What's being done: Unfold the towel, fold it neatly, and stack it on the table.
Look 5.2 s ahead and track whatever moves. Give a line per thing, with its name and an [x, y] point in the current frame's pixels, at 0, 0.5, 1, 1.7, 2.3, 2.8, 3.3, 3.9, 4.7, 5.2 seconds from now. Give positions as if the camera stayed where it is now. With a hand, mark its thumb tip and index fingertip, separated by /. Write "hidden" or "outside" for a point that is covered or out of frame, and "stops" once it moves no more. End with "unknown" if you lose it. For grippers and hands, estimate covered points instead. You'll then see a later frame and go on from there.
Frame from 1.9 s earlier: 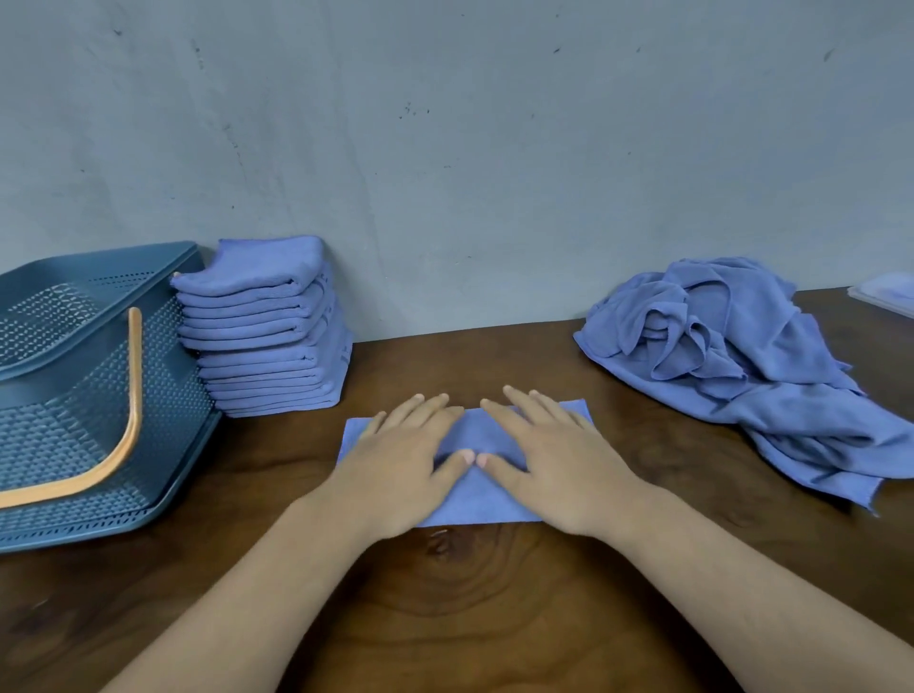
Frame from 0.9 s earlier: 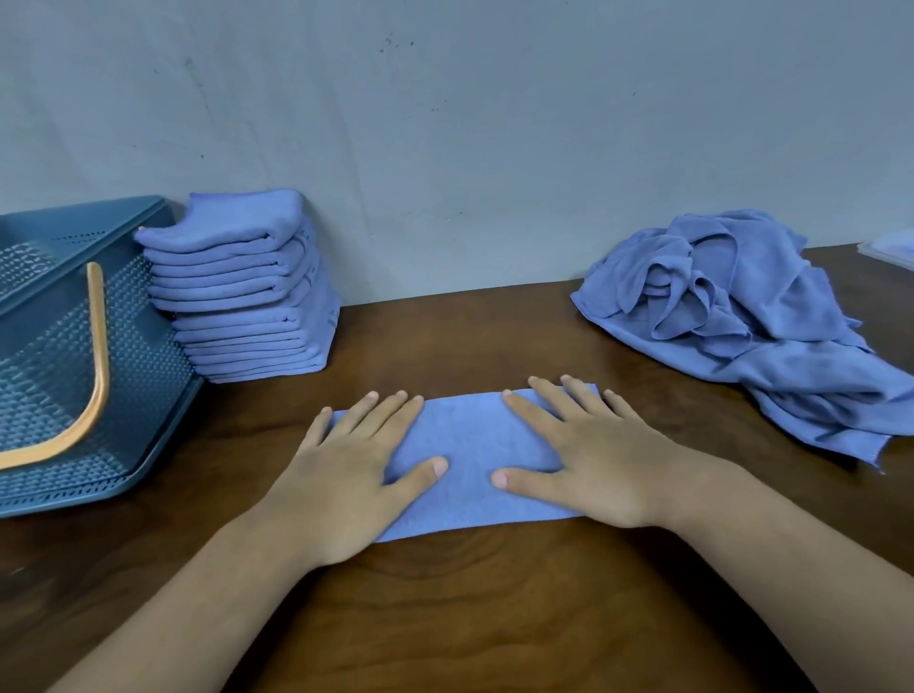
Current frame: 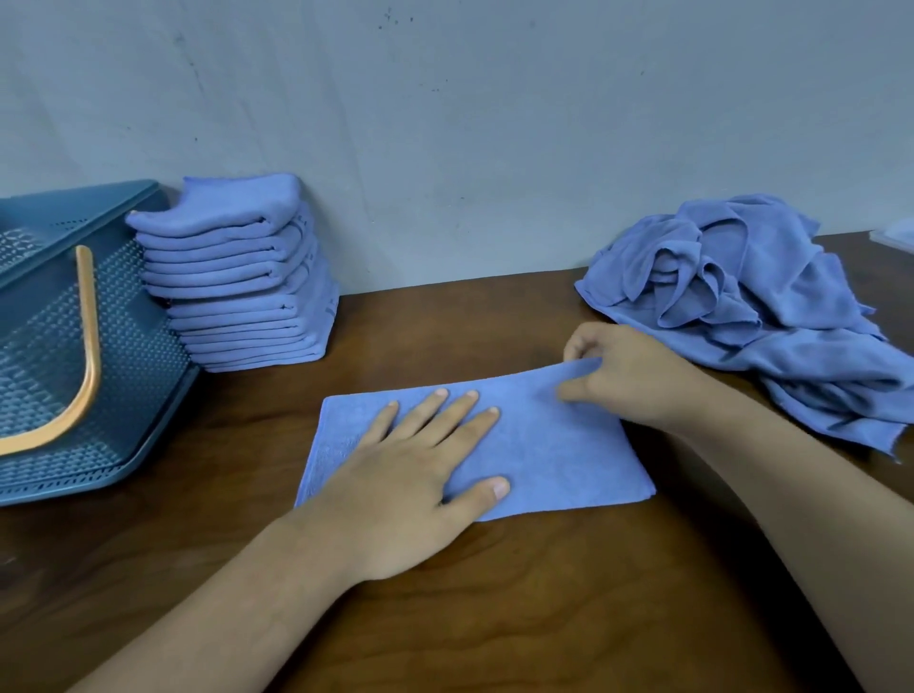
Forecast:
blue towel: [483, 447] [479, 444] [482, 446] [463, 445] [386, 459] [383, 456] stops
left hand: [503, 476]/[501, 398] [506, 479]/[498, 399] [461, 467]/[454, 390] [357, 468]/[364, 396] [289, 414]/[299, 378] [301, 409]/[306, 372] [339, 432]/[337, 415] [366, 458]/[376, 397] [294, 411]/[313, 426] [328, 420]/[316, 438]
right hand: [559, 392]/[572, 375] [545, 400]/[539, 360] [567, 419]/[561, 359] [563, 370]/[529, 335] [377, 430]/[363, 377] [391, 359]/[377, 330] [406, 451]/[405, 402] [369, 481]/[394, 394] [411, 422]/[425, 368] [381, 442]/[410, 375]

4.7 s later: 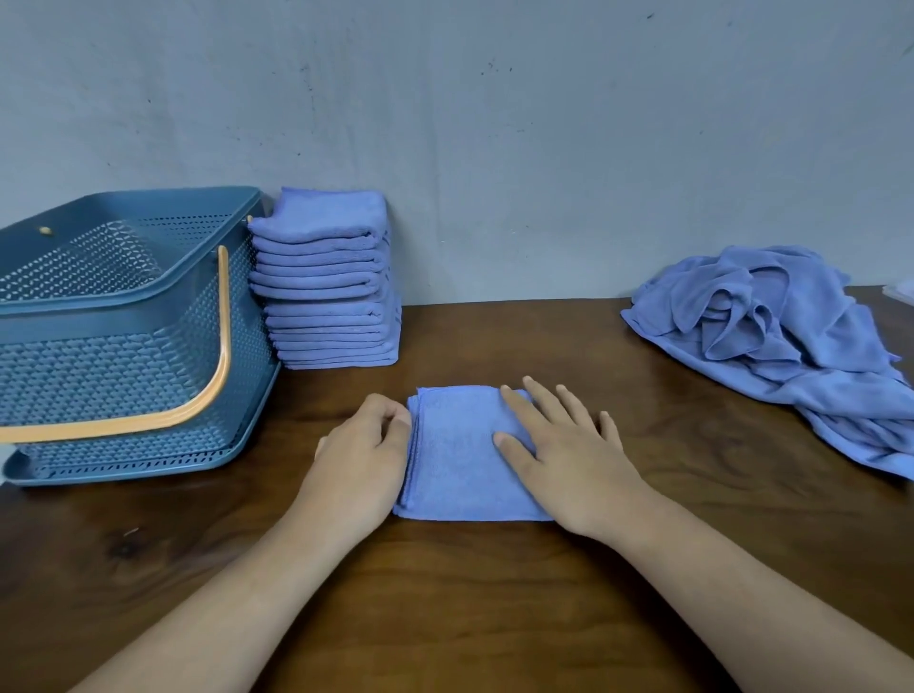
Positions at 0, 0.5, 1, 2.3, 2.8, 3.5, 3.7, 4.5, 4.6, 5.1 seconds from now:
blue towel: [474, 453] [472, 454] [473, 454] [470, 428] [409, 395] [277, 113] [313, 187] [316, 199] stops
left hand: [396, 411]/[411, 426] [426, 421]/[415, 437] [450, 428]/[473, 392] [422, 379]/[425, 370] [303, 340]/[318, 345] [240, 348]/[257, 315] [258, 346]/[278, 318] [306, 355]/[318, 334] [311, 357]/[326, 337] [399, 395]/[405, 370]
right hand: [503, 429]/[507, 380] [472, 445]/[488, 386] [472, 457]/[473, 395] [510, 380]/[504, 356] [437, 336]/[435, 318] [282, 23]/[281, 22] [330, 140]/[332, 154] [338, 200]/[336, 194] [324, 191]/[337, 200] [513, 338]/[499, 315]

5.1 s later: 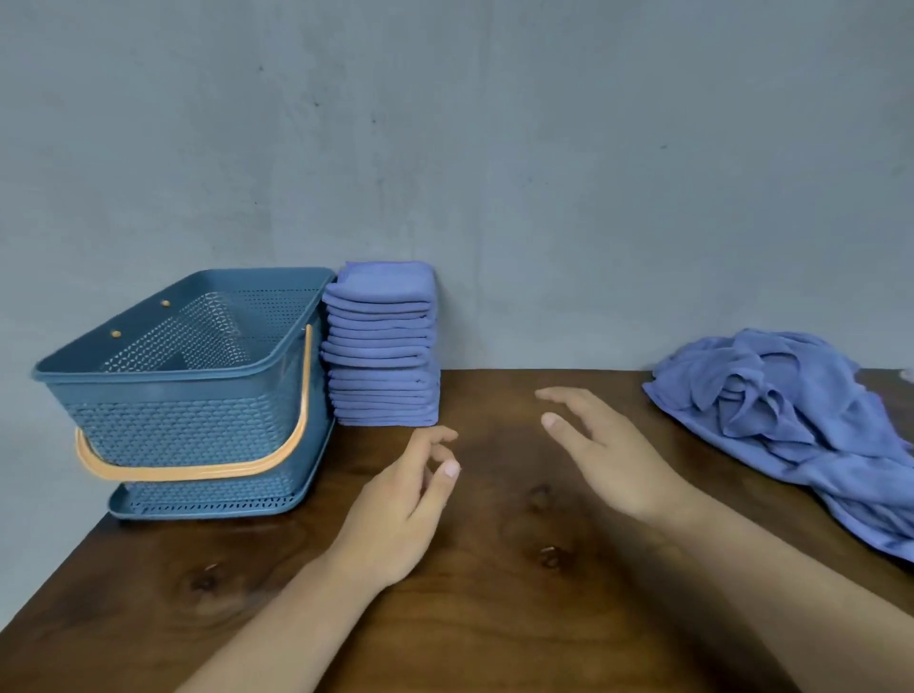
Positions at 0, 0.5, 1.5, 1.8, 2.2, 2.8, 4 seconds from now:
blue Yoga Fitness towel: hidden [781, 387] [671, 440] [628, 471] [644, 526] [607, 554] [597, 504]
left hand: [454, 461]/[457, 437] [564, 507]/[561, 470] [568, 477]/[571, 461] [536, 438]/[555, 446] [585, 494]/[590, 541] [560, 496]/[563, 476] [513, 432]/[517, 406]
right hand: [552, 415]/[539, 392] [719, 447]/[724, 418] [631, 479]/[625, 444] [603, 515]/[588, 518] [633, 471]/[639, 442] [604, 493]/[584, 471] [630, 447]/[616, 417]

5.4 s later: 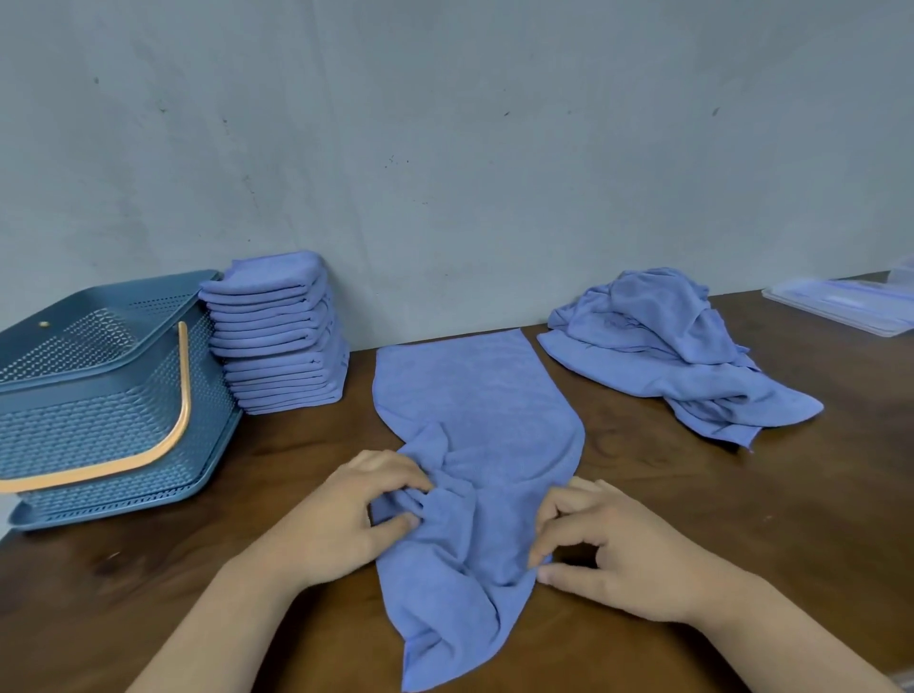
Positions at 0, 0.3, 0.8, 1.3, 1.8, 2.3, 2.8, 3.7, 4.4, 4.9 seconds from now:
blue Yoga Fitness towel: [478, 479] [481, 460] [474, 456] [486, 478] [478, 481] [481, 465] [514, 444] [494, 499] [487, 495] [487, 493]
left hand: [408, 517]/[432, 488] [392, 477]/[399, 485] [403, 466]/[391, 493] [386, 464]/[387, 496] [398, 614]/[433, 592] [416, 566]/[419, 572] [357, 485]/[366, 497] [445, 681]/[386, 626] [349, 573]/[371, 578] [416, 614]/[447, 552]
right hand: [536, 572]/[530, 569] [584, 453]/[583, 451] [550, 499]/[569, 511] [611, 457]/[590, 420] [523, 529]/[518, 487] [510, 507]/[503, 511] [696, 353]/[681, 369] [606, 453]/[608, 475] [612, 460]/[617, 473] [608, 461]/[611, 474]

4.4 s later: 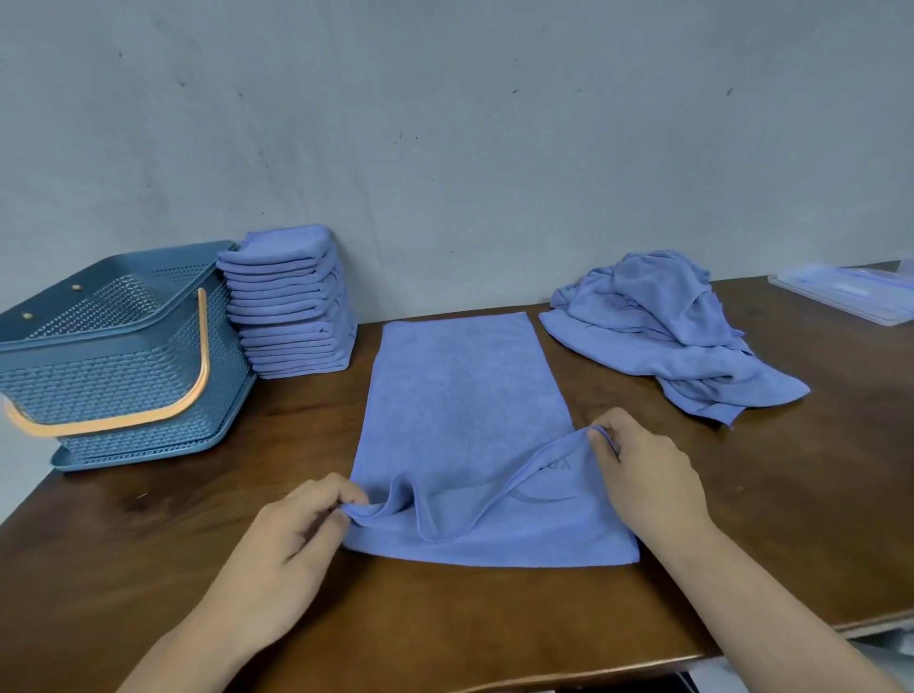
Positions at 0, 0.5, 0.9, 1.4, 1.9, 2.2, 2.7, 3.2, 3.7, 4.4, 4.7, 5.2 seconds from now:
blue Yoga Fitness towel: [476, 454] [476, 453] [473, 429] [475, 401] [475, 449] [483, 490] [478, 475] [473, 462] [473, 453] [466, 448] [471, 447] [470, 457]
left hand: [347, 515]/[367, 520] [405, 551]/[435, 501] [352, 348]/[360, 382] [419, 329]/[407, 319] [460, 431]/[445, 388] [467, 476]/[448, 421] [418, 405]/[414, 375] [380, 393]/[392, 394] [377, 391]/[376, 393] [364, 365]/[364, 356] [371, 385]/[369, 370] [368, 372]/[368, 367]
right hand: [596, 429]/[600, 442] [591, 430]/[593, 442] [580, 334]/[578, 350] [506, 319]/[515, 307] [485, 409]/[487, 372] [492, 451]/[494, 404] [507, 396]/[502, 366] [567, 380]/[553, 380] [559, 362]/[567, 376] [536, 375]/[526, 379] [543, 356]/[522, 349] [531, 378]/[520, 365]

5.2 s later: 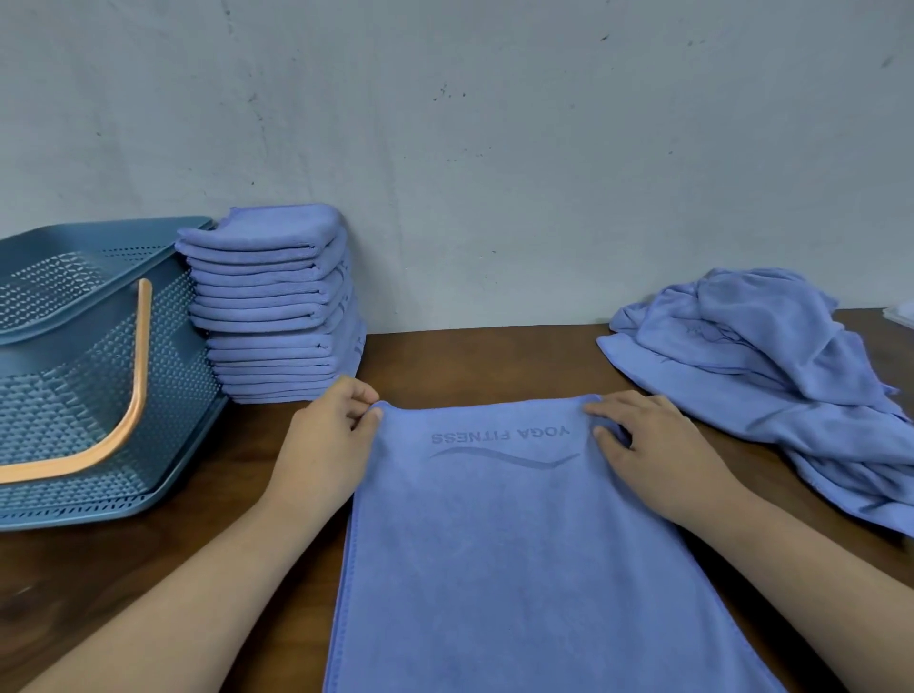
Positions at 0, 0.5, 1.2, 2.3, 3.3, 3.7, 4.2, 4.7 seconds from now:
blue Yoga Fitness towel: [514, 543] [515, 547] [531, 578] [524, 595] [529, 621] [515, 591] [518, 586] [514, 580]
left hand: [378, 408]/[379, 403] [365, 403]/[366, 391] [513, 488]/[494, 439] [530, 653]/[498, 529] outside/[509, 592] [458, 499]/[438, 442] [466, 485]/[442, 433] [436, 450]/[403, 408]
right hand: [602, 432]/[583, 410] [560, 461]/[549, 413] [555, 471]/[546, 409] [534, 569]/[526, 484] outside/[560, 588] [524, 549]/[500, 479] [559, 488]/[542, 434] [576, 467]/[574, 405]

